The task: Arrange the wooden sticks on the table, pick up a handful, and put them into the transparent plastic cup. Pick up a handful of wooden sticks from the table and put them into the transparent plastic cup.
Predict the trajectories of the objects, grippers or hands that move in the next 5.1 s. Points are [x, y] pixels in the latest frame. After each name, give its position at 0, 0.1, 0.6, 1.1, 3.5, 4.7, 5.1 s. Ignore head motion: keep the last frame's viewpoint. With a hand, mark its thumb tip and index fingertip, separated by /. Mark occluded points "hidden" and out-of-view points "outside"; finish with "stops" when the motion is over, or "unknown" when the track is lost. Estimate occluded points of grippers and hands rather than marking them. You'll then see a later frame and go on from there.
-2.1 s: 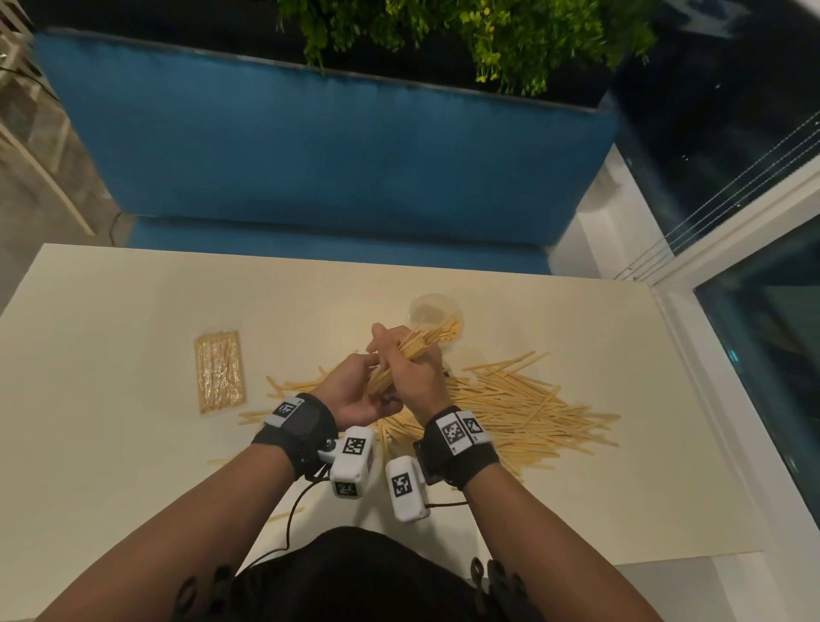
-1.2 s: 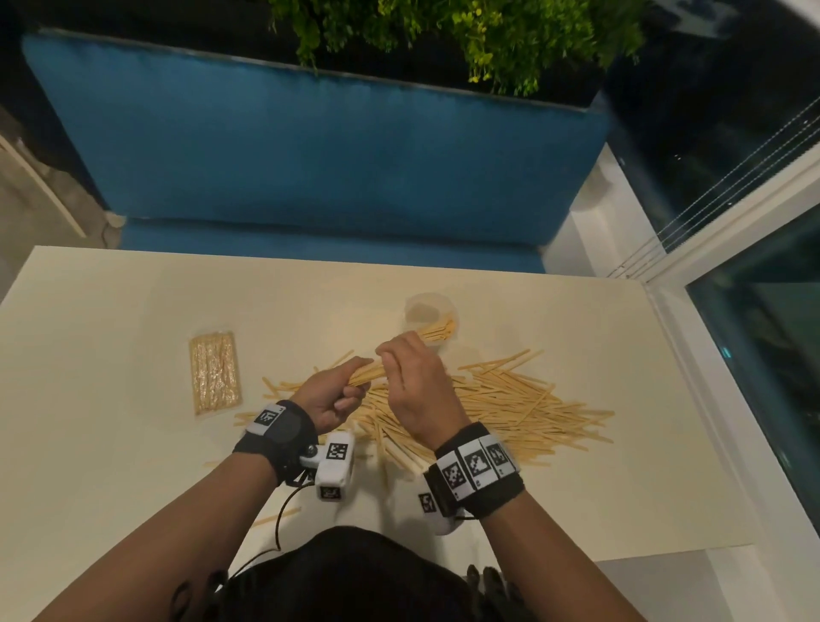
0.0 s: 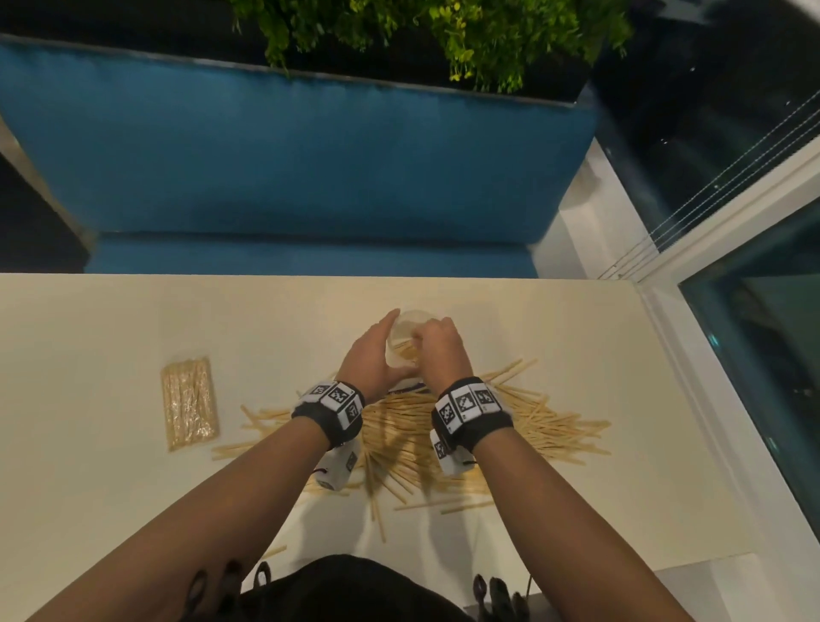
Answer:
handful of wooden sticks: hidden hidden hidden hidden hidden [406, 407] [378, 398]
left hand: [424, 371]/[393, 313] [421, 369]/[394, 313] [409, 365]/[395, 313] [409, 364]/[394, 314] unknown
right hand: [421, 343]/[413, 342] [421, 357]/[413, 351] [405, 360]/[417, 334] [402, 366]/[420, 340] unknown

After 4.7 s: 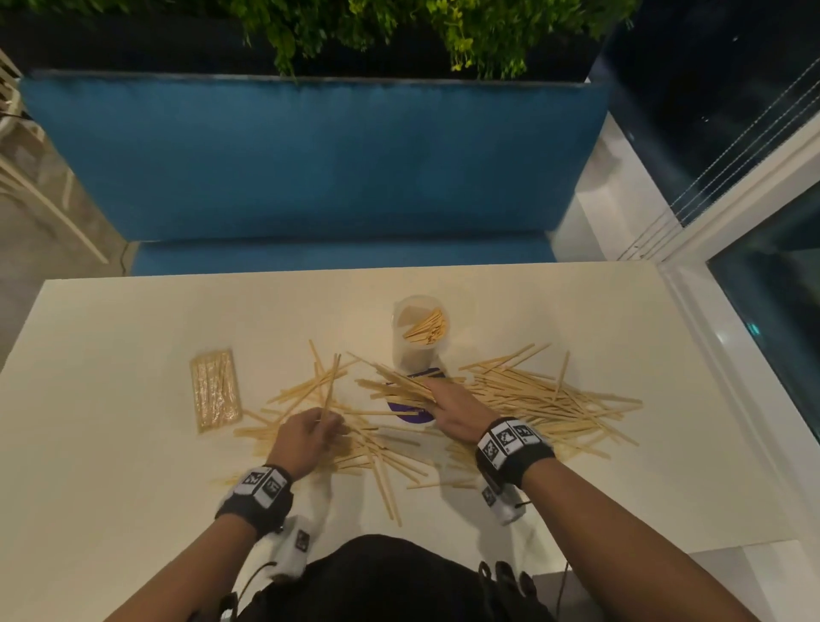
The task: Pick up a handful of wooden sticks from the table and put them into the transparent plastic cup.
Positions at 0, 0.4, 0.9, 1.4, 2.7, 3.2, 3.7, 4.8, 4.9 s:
handful of wooden sticks: [413, 389] [385, 379] [391, 394] [384, 407] [392, 398] [415, 366] [443, 341] [424, 351] [414, 357]
left hand: [336, 416]/[341, 425] [395, 402]/[408, 407] [341, 402]/[342, 390] [339, 386]/[359, 398] [363, 369]/[385, 385] [358, 372]/[378, 379] [430, 400]/[430, 379] [388, 383]/[404, 383] [400, 380]/[416, 353]
right hand: [416, 398]/[419, 401] [385, 388]/[396, 389] [410, 412]/[404, 401] [402, 412]/[402, 411] [394, 401]/[394, 396] [394, 359]/[390, 371] [426, 307]/[434, 343] [382, 345]/[393, 357] [369, 359]/[387, 371]

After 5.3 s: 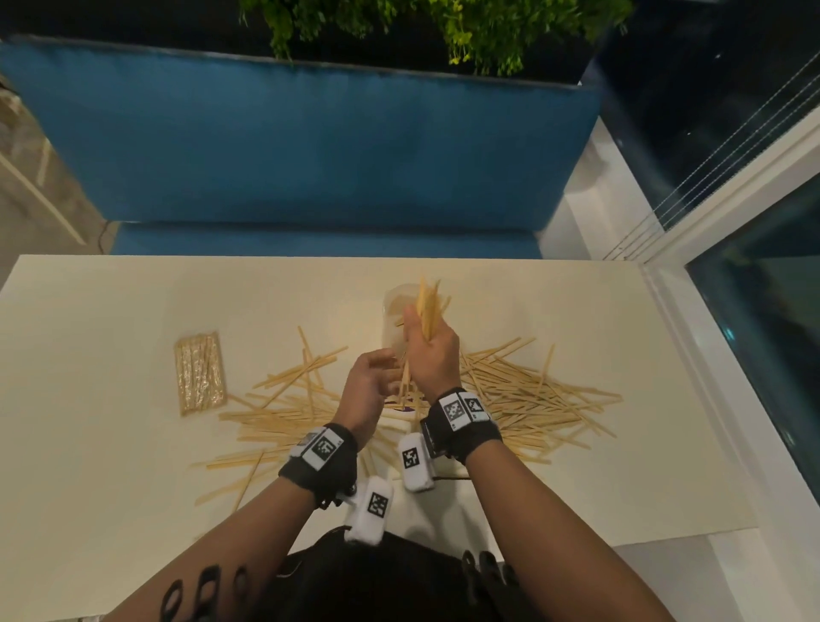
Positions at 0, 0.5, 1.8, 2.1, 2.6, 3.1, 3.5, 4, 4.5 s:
handful of wooden sticks: [422, 336] [438, 331] [421, 336] [408, 346] [406, 348] [399, 345] [395, 349] [380, 373] [412, 291]
left hand: [386, 381]/[395, 359] [386, 361]/[413, 376] [396, 364]/[418, 364] [390, 361]/[413, 362] [401, 344]/[425, 348] [378, 340]/[395, 352] [380, 351]/[385, 360] [367, 364]/[370, 372] [378, 268]/[396, 287]
right hand: [409, 307]/[405, 336] [440, 291]/[423, 329] [397, 303]/[400, 322] [381, 321]/[385, 333] [367, 339]/[371, 333] [393, 312]/[371, 331] [452, 293]/[459, 271] [377, 367]/[374, 356] [448, 287]/[444, 277]

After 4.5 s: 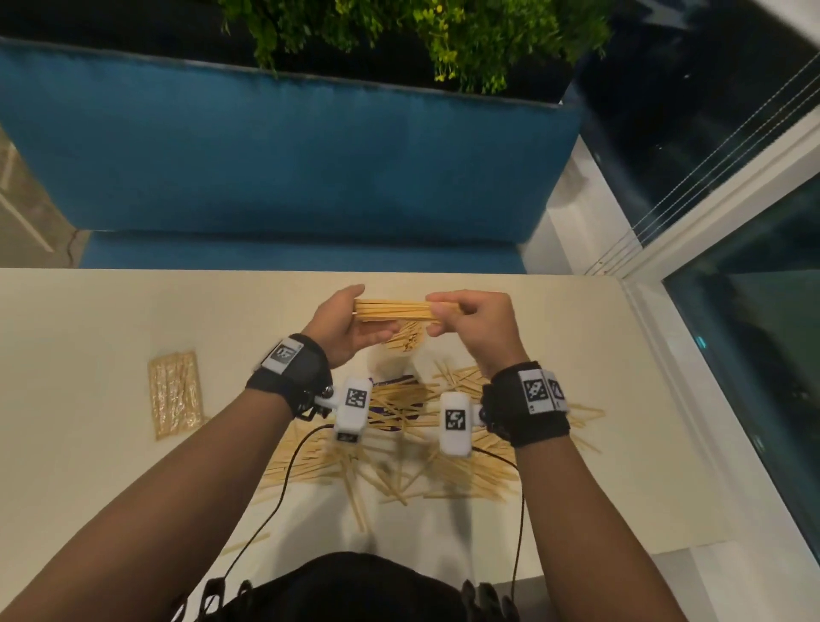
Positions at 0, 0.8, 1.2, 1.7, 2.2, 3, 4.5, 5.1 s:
handful of wooden sticks: [398, 310] [393, 331] [394, 333] [392, 333] [403, 335] stops
handful of wooden sticks: hidden hidden hidden hidden hidden [480, 424] [456, 426] [476, 409]
left hand: [364, 288]/[382, 306] [407, 352]/[378, 303] [402, 346]/[383, 309] [403, 349]/[381, 310] [404, 363]/[364, 308] [474, 487]/[449, 466] [450, 457]/[442, 451] [445, 426]/[440, 393]
right hand: [436, 308]/[431, 298] [405, 326]/[402, 315] [391, 344]/[401, 321] [393, 339]/[400, 313] [421, 344]/[424, 320] [487, 420]/[479, 391] [483, 436]/[469, 418] [501, 415]/[476, 397]

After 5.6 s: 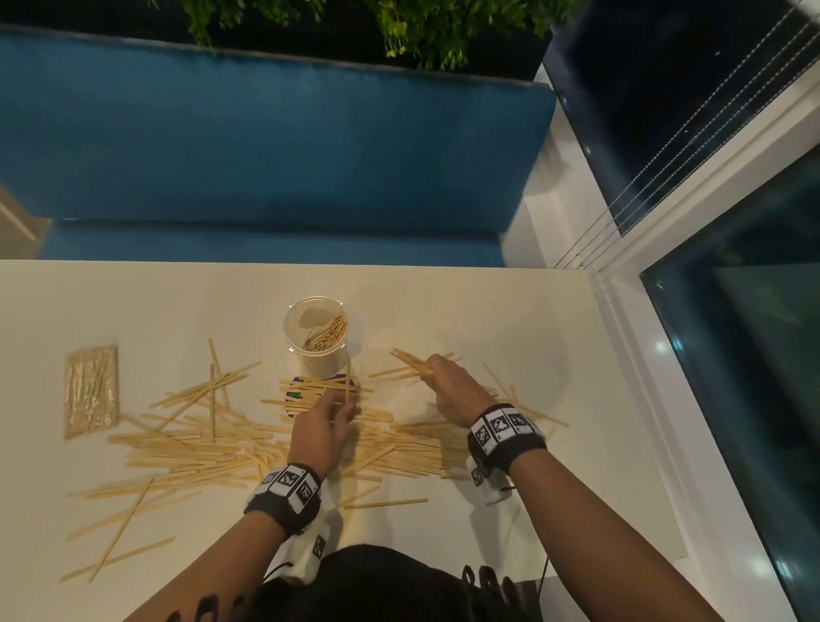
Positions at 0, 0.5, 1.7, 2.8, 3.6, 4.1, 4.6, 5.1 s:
handful of wooden sticks: [438, 377] [413, 380] [397, 395] [449, 336] [423, 355] [420, 359] [400, 377] [395, 390]
left hand: [352, 404]/[356, 404] [399, 384]/[400, 383] [352, 378]/[365, 379] [399, 370]/[429, 382] [415, 350]/[444, 363] [407, 348]/[426, 346] [399, 364]/[398, 385] [384, 381]/[393, 394]
right hand: [425, 375]/[428, 379] [410, 380]/[413, 385] [403, 401]/[415, 395] [439, 284]/[453, 329] [399, 320]/[400, 344] [383, 348]/[385, 350] [401, 346]/[396, 346] [420, 383]/[415, 375]

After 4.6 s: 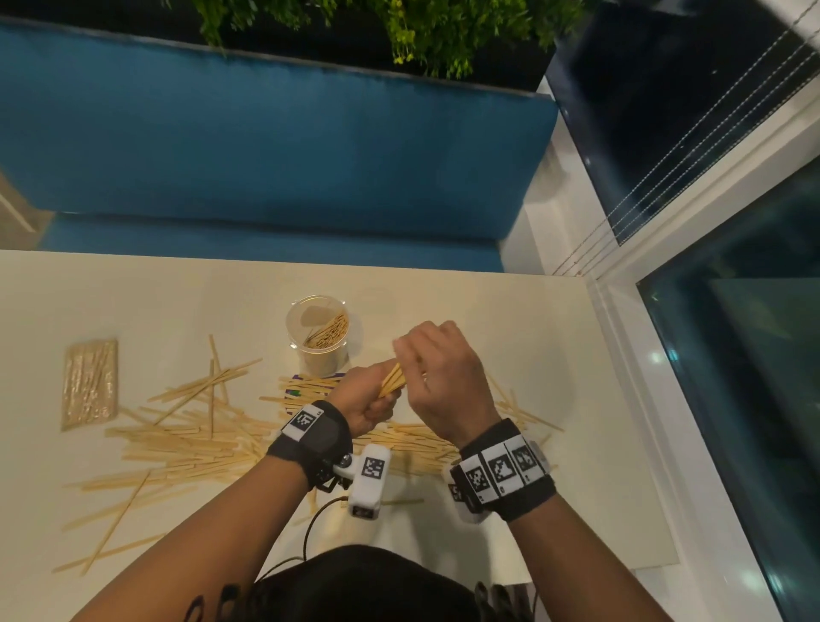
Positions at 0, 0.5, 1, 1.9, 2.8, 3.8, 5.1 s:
handful of wooden sticks: [401, 375] [395, 388] [387, 385] [328, 381] [316, 333] [315, 327] [326, 324]
left hand: [400, 363]/[399, 383] [384, 379]/[393, 392] [378, 373]/[381, 383] [298, 367]/[305, 377] [313, 346]/[303, 308] [317, 344]/[307, 307] [308, 380]/[283, 349]
right hand: [404, 343]/[399, 344] [421, 381]/[416, 374] [404, 373]/[397, 368] [331, 365]/[328, 361] [310, 331]/[310, 316] [303, 334]/[314, 298] [434, 388]/[447, 366]

